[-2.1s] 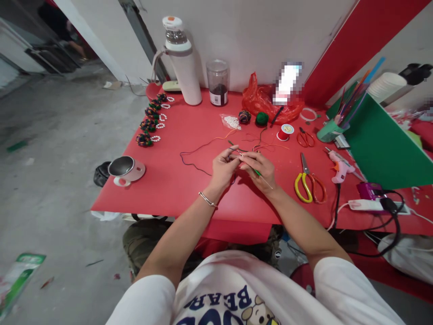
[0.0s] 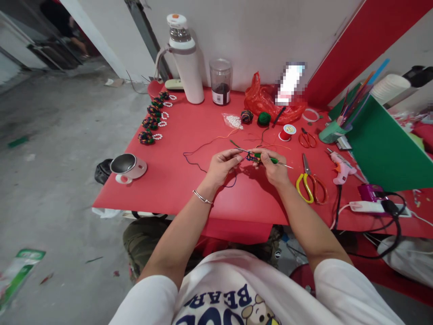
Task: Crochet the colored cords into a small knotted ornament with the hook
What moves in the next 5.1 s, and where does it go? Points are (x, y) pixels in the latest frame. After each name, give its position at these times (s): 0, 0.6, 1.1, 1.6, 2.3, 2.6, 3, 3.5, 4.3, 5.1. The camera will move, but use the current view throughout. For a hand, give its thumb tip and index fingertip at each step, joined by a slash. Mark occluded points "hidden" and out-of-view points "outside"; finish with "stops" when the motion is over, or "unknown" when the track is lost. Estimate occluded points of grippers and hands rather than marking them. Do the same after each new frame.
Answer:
green-handled crochet hook: (268, 159) (257, 166) (263, 157) (263, 157) (262, 157) (262, 158) (268, 160) (269, 162) (269, 161) (253, 172)
multicolored crocheted cord piece: (250, 158) (245, 157) (250, 159) (251, 161) (251, 161) (251, 163) (252, 167) (252, 168) (251, 167) (240, 157)
left hand: (244, 158)/(242, 152) (245, 158)/(242, 148) (246, 164)/(244, 154) (245, 163)/(246, 156) (247, 165)/(246, 156) (247, 166)/(247, 158) (248, 168)/(246, 162) (247, 167)/(246, 163) (246, 167)/(245, 163) (239, 154)/(234, 149)
right hand: (261, 153)/(252, 152) (247, 165)/(242, 156) (265, 145)/(254, 152) (265, 142)/(257, 153) (264, 143)/(257, 153) (264, 144)/(256, 156) (262, 152)/(256, 161) (260, 155)/(254, 162) (259, 155)/(253, 162) (242, 168)/(237, 161)

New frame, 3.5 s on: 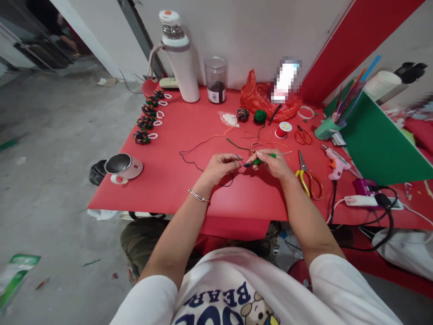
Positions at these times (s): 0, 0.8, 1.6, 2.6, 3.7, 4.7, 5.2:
green-handled crochet hook: (265, 159) (265, 158) (249, 170) (264, 158) (256, 166) (265, 160) (254, 165)
multicolored crocheted cord piece: (248, 165) (248, 165) (236, 155) (244, 159) (239, 156) stops
left hand: (244, 165)/(243, 161) (243, 164)/(241, 160) (236, 152)/(231, 147) (236, 159)/(235, 152) (240, 154)/(236, 146) (235, 159)/(236, 148) (240, 156)/(236, 141)
right hand: (256, 152)/(251, 160) (255, 152)/(250, 160) (238, 166)/(233, 158) (257, 153)/(249, 156) (244, 162)/(238, 158) (251, 161)/(245, 158) (241, 162)/(237, 155)

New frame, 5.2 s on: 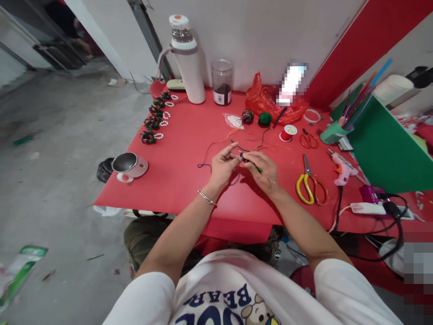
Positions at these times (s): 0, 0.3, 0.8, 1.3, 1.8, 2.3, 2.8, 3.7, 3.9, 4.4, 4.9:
green-handled crochet hook: (257, 168) (257, 169) (270, 163) (272, 163) (260, 167) (264, 161) (270, 159) (265, 160) (261, 165) (256, 172) (260, 168)
multicolored crocheted cord piece: (243, 158) (242, 160) (243, 162) (242, 166) (243, 160) (248, 164) (244, 163) (246, 166) (245, 167) (241, 164) (244, 161)
left hand: (243, 158)/(239, 143) (242, 161)/(242, 149) (236, 165)/(241, 154) (233, 167)/(241, 157) (244, 161)/(242, 146) (244, 166)/(245, 154) (238, 167)/(243, 153) (241, 168)/(247, 157) (244, 164)/(245, 154) (245, 164)/(245, 152) (242, 159)/(244, 152)
right hand: (244, 165)/(240, 158) (246, 169)/(240, 160) (256, 164)/(250, 160) (262, 162)/(254, 163) (246, 163)/(242, 160) (254, 158)/(248, 156) (257, 159)/(252, 158) (266, 152)/(254, 159) (254, 159)/(246, 163) (243, 170)/(238, 165) (246, 165)/(243, 160)

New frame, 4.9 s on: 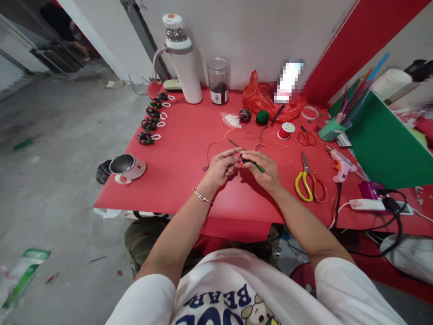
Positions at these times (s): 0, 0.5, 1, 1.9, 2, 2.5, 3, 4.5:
green-handled crochet hook: (258, 166) (262, 157) (262, 157) (265, 155) (265, 155) (264, 156) (264, 156) (266, 160)
multicolored crocheted cord piece: (242, 160) (248, 159) (248, 161) (251, 160) (251, 160) (250, 160) (250, 160) (248, 164)
left hand: (240, 158)/(242, 151) (243, 157)/(242, 153) (247, 164)/(247, 155) (244, 161)/(242, 153) (244, 160)/(242, 153) (244, 160)/(242, 153) (244, 160)/(242, 153) (242, 163)/(242, 157)
right hand: (244, 164)/(241, 159) (258, 152)/(251, 154) (259, 154)/(251, 158) (265, 149)/(253, 152) (265, 149)/(252, 152) (264, 150)/(251, 153) (265, 150)/(252, 153) (253, 157)/(246, 160)

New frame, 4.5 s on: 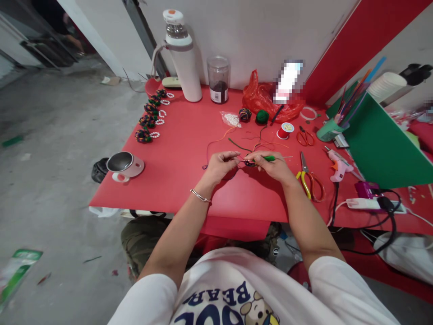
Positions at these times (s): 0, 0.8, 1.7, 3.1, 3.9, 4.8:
green-handled crochet hook: (266, 159) (254, 172) (272, 160) (252, 170) (266, 163) (268, 157)
multicolored crocheted cord piece: (248, 163) (239, 159) (249, 161) (238, 156) (245, 161) (244, 163)
left hand: (242, 162)/(242, 156) (241, 156)/(236, 150) (239, 161)/(239, 153) (242, 154)/(236, 144) (238, 159)/(237, 151) (236, 162)/(237, 154)
right hand: (253, 156)/(246, 159) (239, 167)/(236, 163) (257, 158)/(251, 159) (242, 164)/(236, 155) (249, 167)/(244, 158) (259, 155)/(252, 156)

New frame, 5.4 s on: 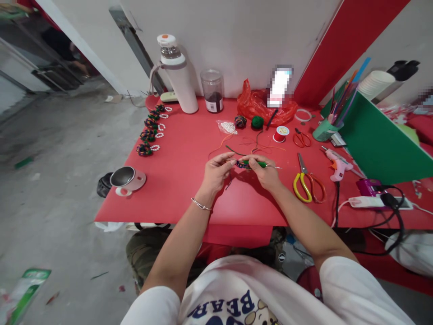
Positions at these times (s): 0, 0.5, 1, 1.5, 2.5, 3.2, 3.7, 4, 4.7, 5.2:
green-handled crochet hook: (258, 163) (251, 174) (260, 166) (264, 165) (259, 163) (253, 171) (261, 165) (265, 163) (256, 168) (255, 170)
right hand: (248, 159)/(242, 160) (239, 171)/(234, 164) (248, 170)/(242, 161) (250, 169)/(246, 162) (248, 161)/(242, 159) (241, 169)/(236, 163) (246, 168)/(242, 161) (252, 167)/(247, 161) (243, 166)/(238, 164) (245, 170)/(236, 163)

